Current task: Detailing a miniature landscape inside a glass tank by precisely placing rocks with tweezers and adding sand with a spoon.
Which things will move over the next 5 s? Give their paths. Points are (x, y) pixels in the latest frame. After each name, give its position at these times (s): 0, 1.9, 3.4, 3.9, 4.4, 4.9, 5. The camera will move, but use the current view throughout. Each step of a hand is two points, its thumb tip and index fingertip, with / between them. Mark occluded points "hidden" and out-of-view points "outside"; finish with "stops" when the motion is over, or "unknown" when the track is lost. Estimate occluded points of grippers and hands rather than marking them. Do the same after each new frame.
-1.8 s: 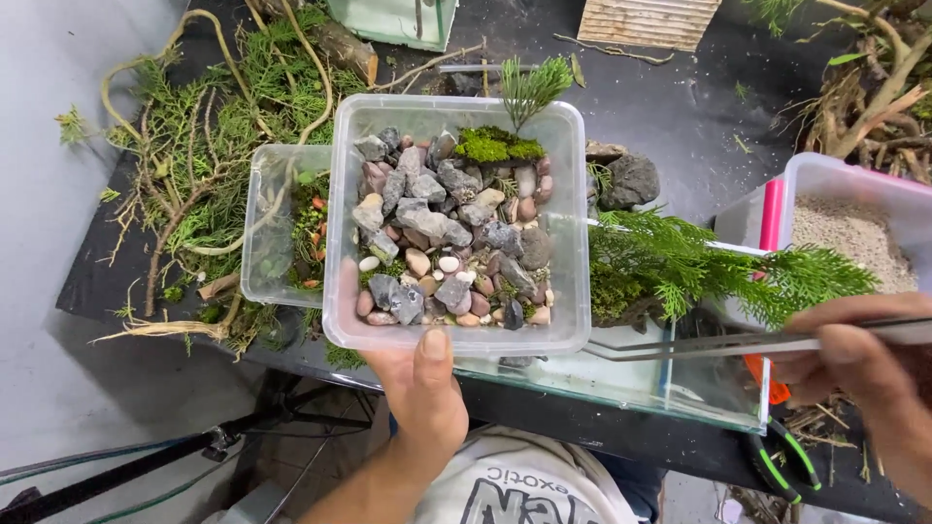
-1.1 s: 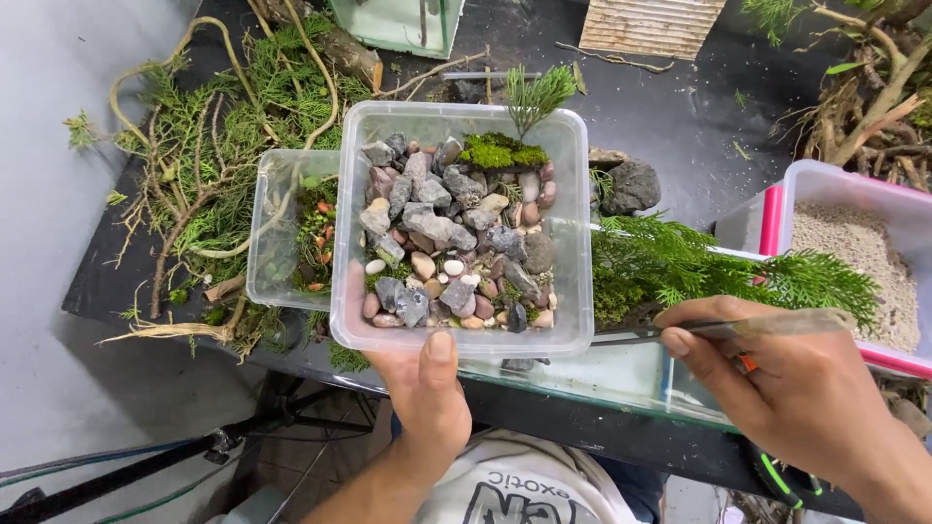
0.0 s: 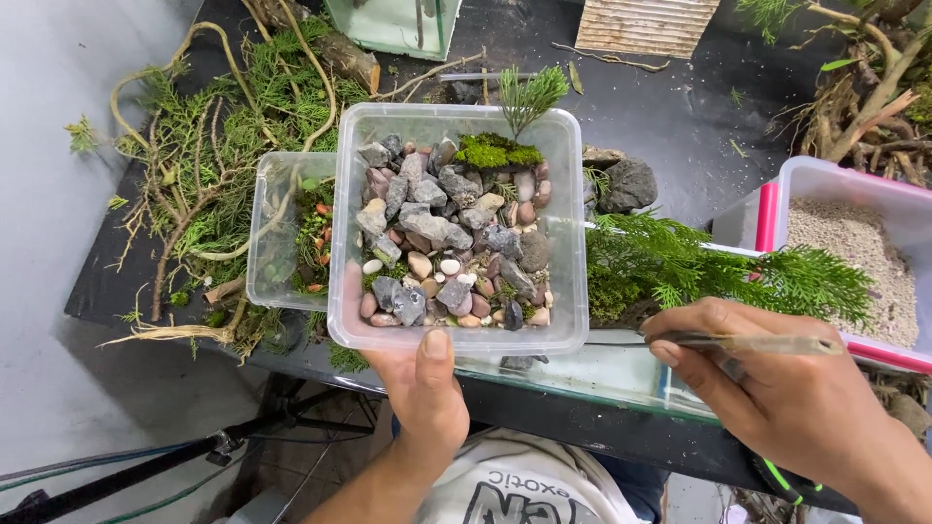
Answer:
long metal tweezers: (699, 342) hidden (672, 225) (662, 291) (656, 250) (696, 135) (696, 139)
light gray angular rock: hidden hidden hidden hidden (426, 198) (449, 186) (451, 192)

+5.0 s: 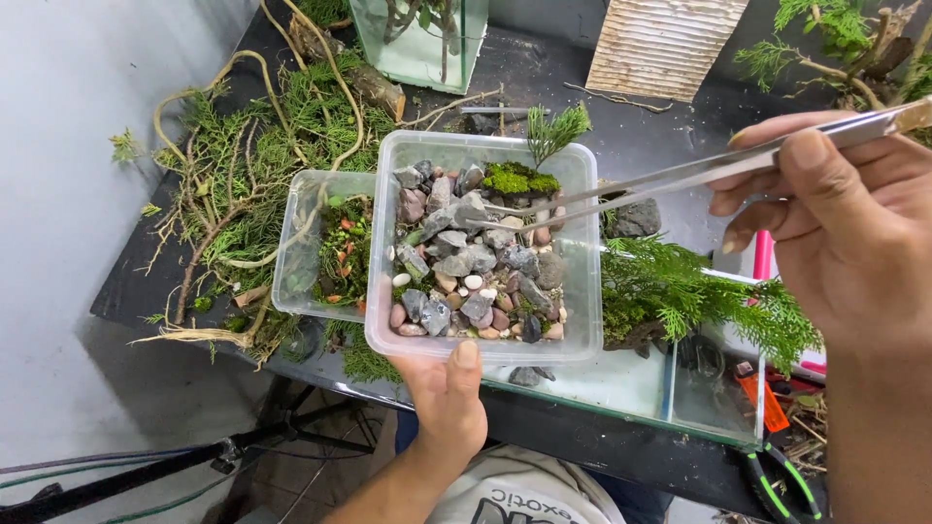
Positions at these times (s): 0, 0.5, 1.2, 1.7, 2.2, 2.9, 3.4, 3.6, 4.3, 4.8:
long metal tweezers: (699, 172) (820, 345) (715, 383) (670, 385) (682, 378) (689, 376) (695, 369) (687, 364) (632, 351) (623, 359)
light gray angular rock: (470, 211) (659, 325) (602, 345) (532, 371) stops
right hand: (798, 146)/(746, 138) (873, 312)/(855, 298) (685, 398)/(656, 376) (655, 398)/(625, 380) (672, 392)/(642, 376) (671, 390)/(648, 374) (679, 386)/(654, 368) (671, 380)/(645, 366) (607, 369)/(592, 348) (600, 372)/(591, 360)

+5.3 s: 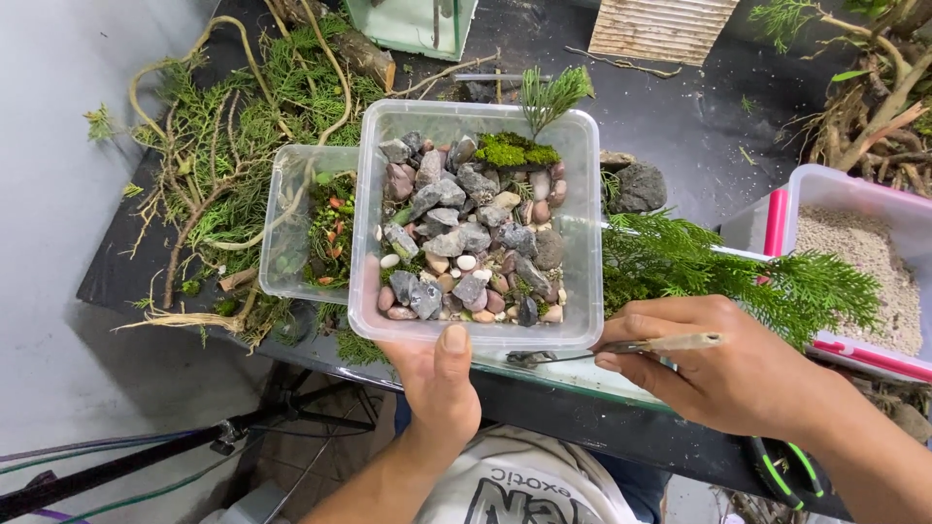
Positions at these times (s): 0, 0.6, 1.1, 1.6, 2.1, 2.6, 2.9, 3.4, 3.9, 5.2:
long metal tweezers: (626, 346) (631, 348) (631, 346) (643, 344) (692, 308) (741, 272) (760, 257) (766, 274) (772, 251) (736, 193)

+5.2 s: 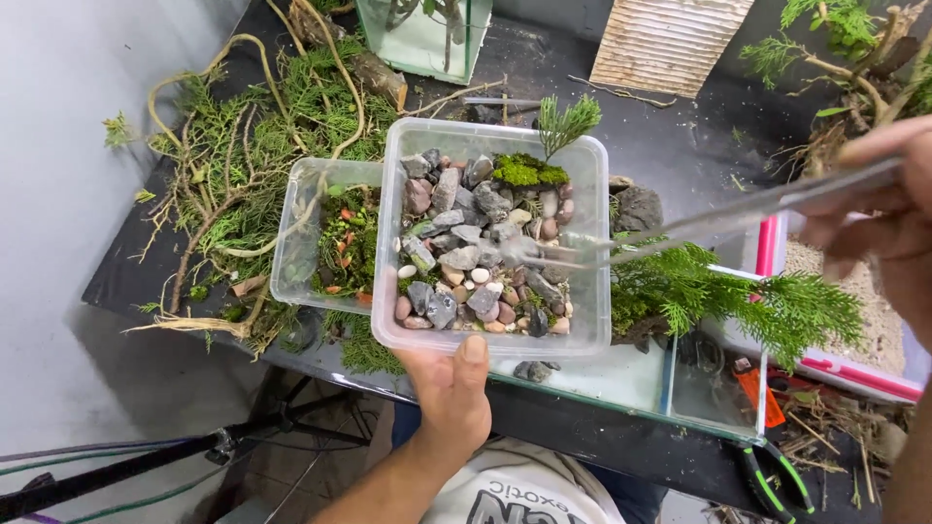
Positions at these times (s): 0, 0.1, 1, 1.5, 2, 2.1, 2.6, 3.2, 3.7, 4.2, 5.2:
long metal tweezers: (728, 215) (756, 246) (737, 335) (726, 340) (715, 345) (685, 342) (634, 319) (709, 335) (699, 338) (702, 346) (711, 339)
small dark gray rock: (515, 250) (549, 272) hidden hidden hidden hidden hidden hidden hidden hidden hidden
right hand: (917, 155)/(836, 162) (879, 189)/(842, 226) (729, 337)/(707, 333) (721, 345)/(703, 348) (688, 360)/(706, 402) (654, 358)/(642, 346) (607, 337)/(622, 351) (682, 348)/(745, 407) (676, 347)/(751, 411) (688, 357)/(757, 420) (689, 350)/(716, 404)

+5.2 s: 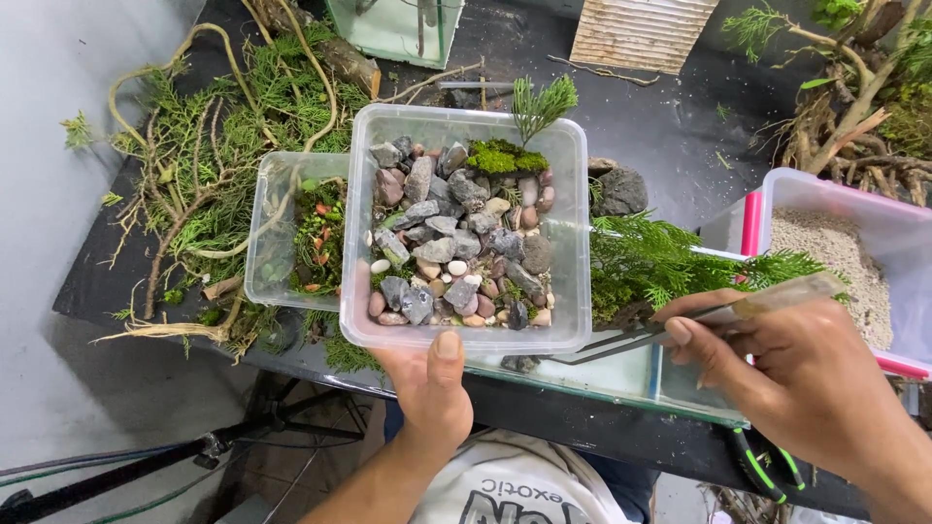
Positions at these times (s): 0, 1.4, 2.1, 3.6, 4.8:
long metal tweezers: (696, 320) (671, 329) (686, 321) (673, 332) (685, 327)
right hand: (674, 333)/(703, 386) (653, 339)/(733, 402) (657, 335)/(726, 397) (654, 343)/(730, 403) (664, 339)/(724, 399)

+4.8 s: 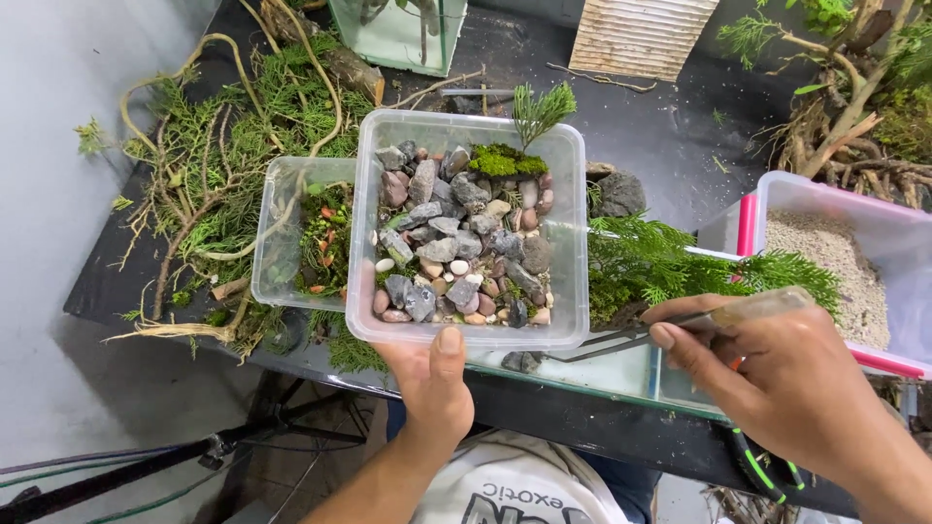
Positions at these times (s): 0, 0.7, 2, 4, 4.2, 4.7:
long metal tweezers: (680, 326) (694, 321) (713, 316) hidden (892, 318) outside
right hand: (660, 337)/(719, 397) (674, 330)/(689, 375) (690, 328)/(718, 389) outside (874, 321)/(876, 293) outside

